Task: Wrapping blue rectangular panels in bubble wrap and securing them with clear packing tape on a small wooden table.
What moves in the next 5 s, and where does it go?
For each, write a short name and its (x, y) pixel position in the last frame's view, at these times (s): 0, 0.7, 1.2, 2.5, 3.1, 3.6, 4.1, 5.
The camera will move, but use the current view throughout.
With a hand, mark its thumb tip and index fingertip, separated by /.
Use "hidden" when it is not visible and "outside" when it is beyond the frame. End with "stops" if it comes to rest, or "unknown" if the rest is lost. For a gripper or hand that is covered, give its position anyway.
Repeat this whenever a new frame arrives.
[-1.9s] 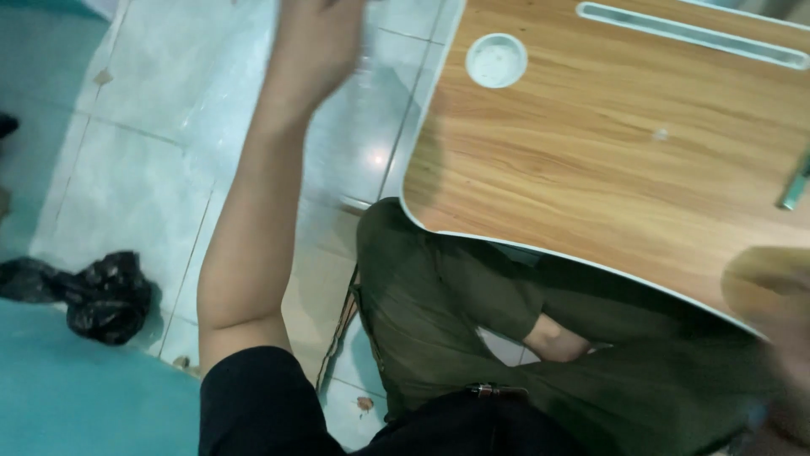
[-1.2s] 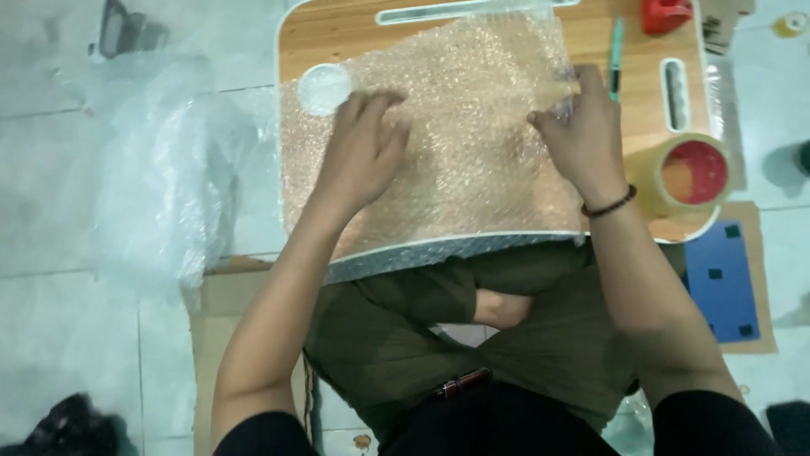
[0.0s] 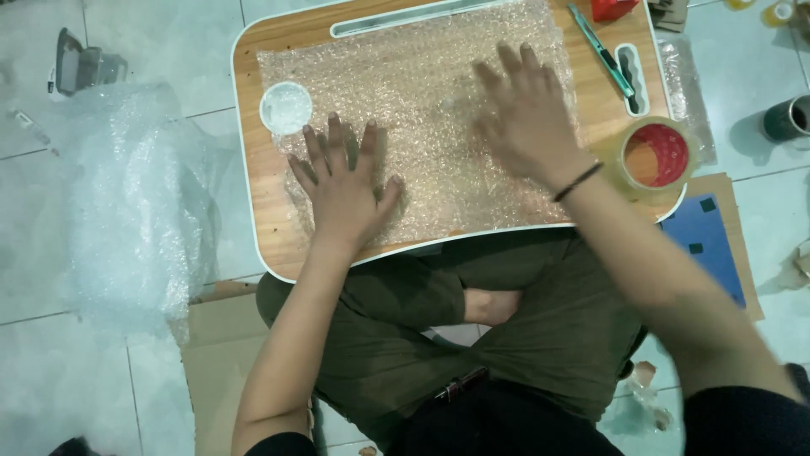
blue panel with black squares: (702, 251) (702, 251) (702, 251) (702, 251) (702, 251) (686, 250) (669, 250) (788, 231)
left hand: (398, 183)/(369, 125) (315, 183)/(273, 152) (427, 139)/(406, 95) (367, 101)/(336, 65) (333, 104)/(294, 69) (223, 221)/(201, 200) (223, 244)/(221, 234) (201, 251)/(204, 238)
right hand: (489, 108)/(489, 62) (483, 102)/(510, 53) (463, 122)/(471, 73) (474, 82)/(489, 39) (606, 98)/(659, 23) (679, 263)/(731, 236) (655, 278)/(704, 245) (730, 256)/outside

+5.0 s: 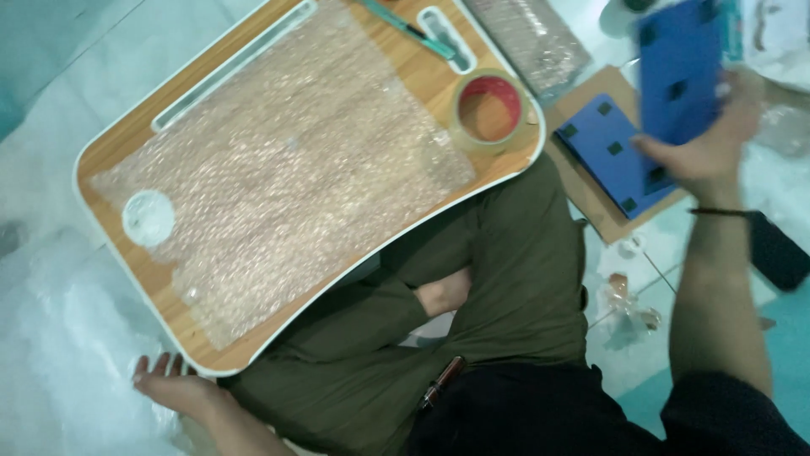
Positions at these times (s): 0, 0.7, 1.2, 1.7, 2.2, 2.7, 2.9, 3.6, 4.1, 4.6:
bubble wrap sheet: (289, 171) (289, 171) (289, 171) (289, 171) (289, 171) (289, 171) (289, 171) (289, 171) (289, 171) (225, 174)
blue panel with black squares: (677, 89) (277, 134) (289, 143) (293, 148) (310, 138) (319, 135) (320, 134) (320, 134) (323, 135) (346, 142)
left hand: (149, 369)/(154, 352) (249, 209)/(219, 189) (258, 171)/(250, 165) (276, 179)/(260, 173) (293, 167)/(275, 160) (305, 164)/(284, 155) (307, 164)/(283, 156) (310, 166)/(283, 158) (311, 168)/(278, 154) (297, 60)/(307, 42)
right hand: (636, 139)/(713, 74) (291, 193)/(299, 97) (279, 187)/(317, 107) (301, 178)/(318, 120) (317, 168)/(332, 113) (327, 160)/(341, 110) (329, 161)/(342, 112) (332, 162)/(343, 114) (347, 155)/(353, 105) (415, 105)/(389, 66)

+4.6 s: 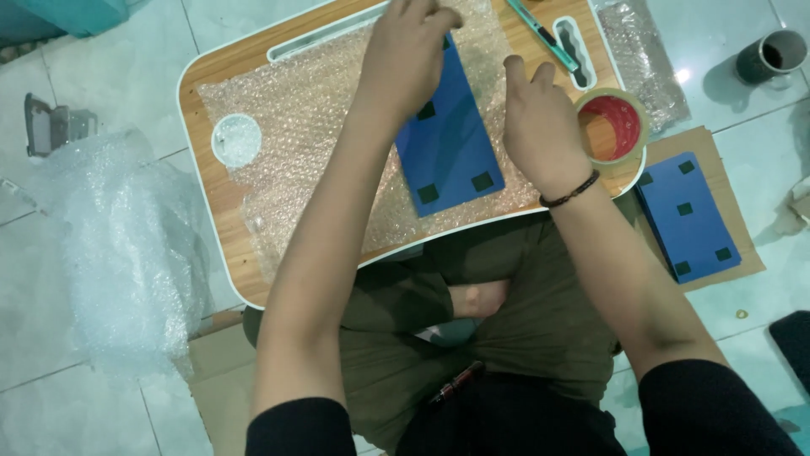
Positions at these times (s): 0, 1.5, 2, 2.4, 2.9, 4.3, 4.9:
bubble wrap sheet: (329, 127) (305, 140) (302, 142) (301, 143) (343, 151) stops
blue panel with black squares: (445, 129) (427, 121) (426, 121) (425, 123) (418, 118) stops
clear packing tape roll: (609, 129) (609, 129) (609, 129) (609, 129) (603, 129) (563, 171) (544, 178)
left hand: (434, 37)/(450, 22) (435, 70)/(421, 28) (431, 73)/(402, 10) (431, 75)/(401, 16) (509, 111)/(539, 69) (542, 124)/(545, 119) (541, 121)/(542, 118)
right hand: (527, 114)/(517, 68) (461, 196)/(448, 139) (452, 217)/(442, 141) (457, 227)/(444, 148) (583, 179)/(605, 133) (566, 219)/(589, 195) (536, 218)/(564, 119)

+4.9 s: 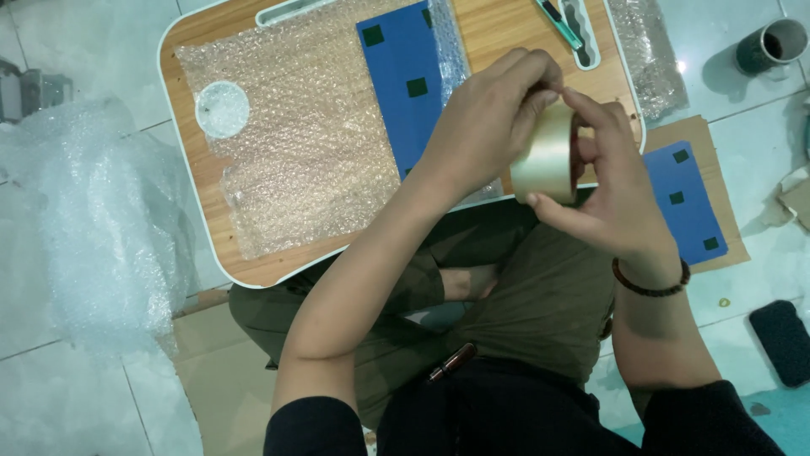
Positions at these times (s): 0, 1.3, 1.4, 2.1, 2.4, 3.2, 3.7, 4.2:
clear packing tape roll: (545, 155) (551, 166) (543, 163) (542, 187) (546, 201) (613, 186) (608, 180) (608, 141)
green utility knife: (558, 23) (558, 23) (558, 23) (558, 23) (558, 23) (553, 15) outside (581, 46)
left hand: (547, 93)/(548, 89) (534, 90)/(539, 76) (532, 81)/(536, 73) (537, 62)/(556, 30) (548, 66)/(572, 23) (551, 40)/(556, 20) (546, 24)/(545, 14) (523, 78)/(530, 52)
right hand: (536, 196)/(569, 92) (550, 180)/(559, 118) (541, 185)/(555, 110) (550, 225)/(575, 109) (556, 231)/(582, 117) (616, 214)/(615, 103) (613, 203)/(616, 96) (605, 164)/(622, 57)

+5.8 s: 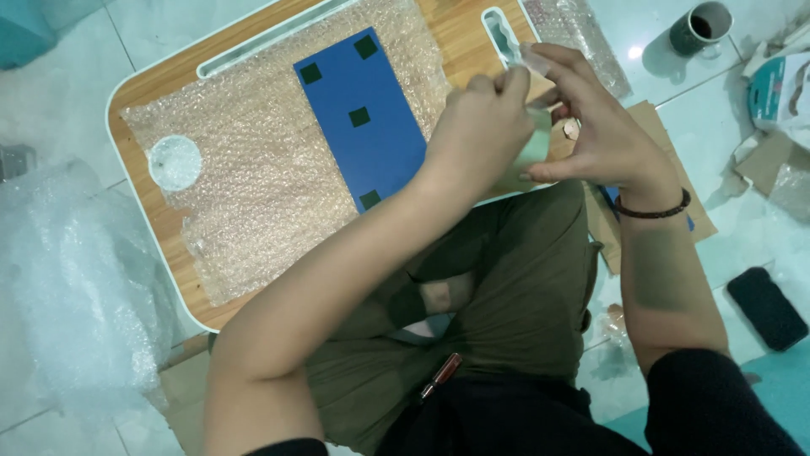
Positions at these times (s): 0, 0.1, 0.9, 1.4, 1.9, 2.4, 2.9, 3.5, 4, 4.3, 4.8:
bubble wrap sheet: (306, 155) (306, 155) (306, 155) (306, 155) (306, 155) (291, 155) (281, 166) stops
clear packing tape roll: (534, 139) (534, 144) (517, 117) (527, 119) stops
piece of clear tape: (529, 58) (535, 54) (517, 27) (562, 41) (462, 139) (364, 151) (357, 147) (371, 154) (377, 152) (380, 151) (384, 154)
left hand: (496, 107)/(496, 97) (479, 106)/(478, 97) (459, 28)/(455, 12) (460, 34)/(465, 36) (449, 137)/(448, 128) (352, 155)/(353, 149) (346, 153)/(357, 153) (356, 154)/(365, 154) (383, 155)/(369, 157) (393, 150)/(371, 161) (389, 151)/(369, 164)
right hand: (529, 171)/(524, 57) (534, 174)/(533, 53) (505, 149)/(506, 33) (533, 125)/(552, 46) (498, 171)/(515, 82) (470, 184)/(494, 126) (423, 188)/(409, 173) (412, 199)/(397, 185) (403, 204)/(411, 183) (406, 203)/(409, 179) (404, 200)/(407, 162)

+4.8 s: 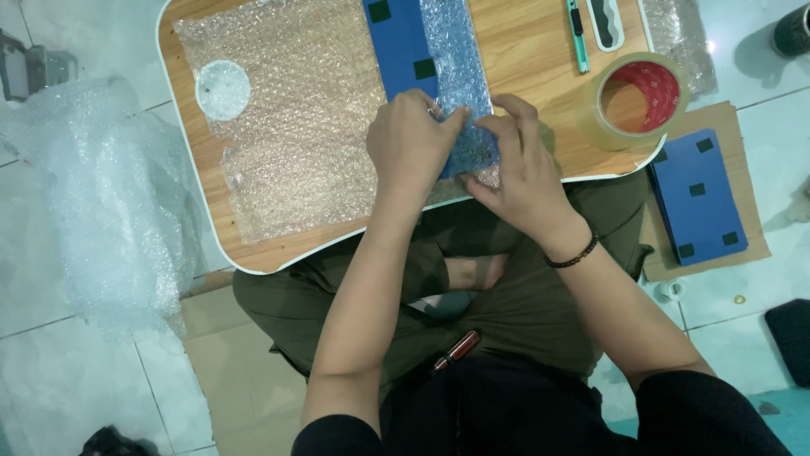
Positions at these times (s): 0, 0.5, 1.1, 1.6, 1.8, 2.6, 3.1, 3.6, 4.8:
clear packing tape roll: (633, 101) (633, 101) (633, 101) (633, 101) (633, 101) (638, 111) (636, 120) (584, 177) (574, 206)
left hand: (458, 112)/(431, 122) (456, 114)/(423, 128) (437, 126)/(406, 130) (449, 164)/(445, 121) (446, 167)/(437, 120) (547, 113)/(584, 32) (585, 123)/(618, 83) (562, 119)/(566, 127) (590, 81)/(640, 40)
right hand: (463, 169)/(481, 127) (466, 177)/(462, 111) (464, 184)/(462, 112) (461, 184)/(461, 110) (458, 184)/(460, 111) (618, 159)/(631, 143) (618, 175)/(633, 160) (573, 229)/(612, 175) (569, 228)/(586, 146)

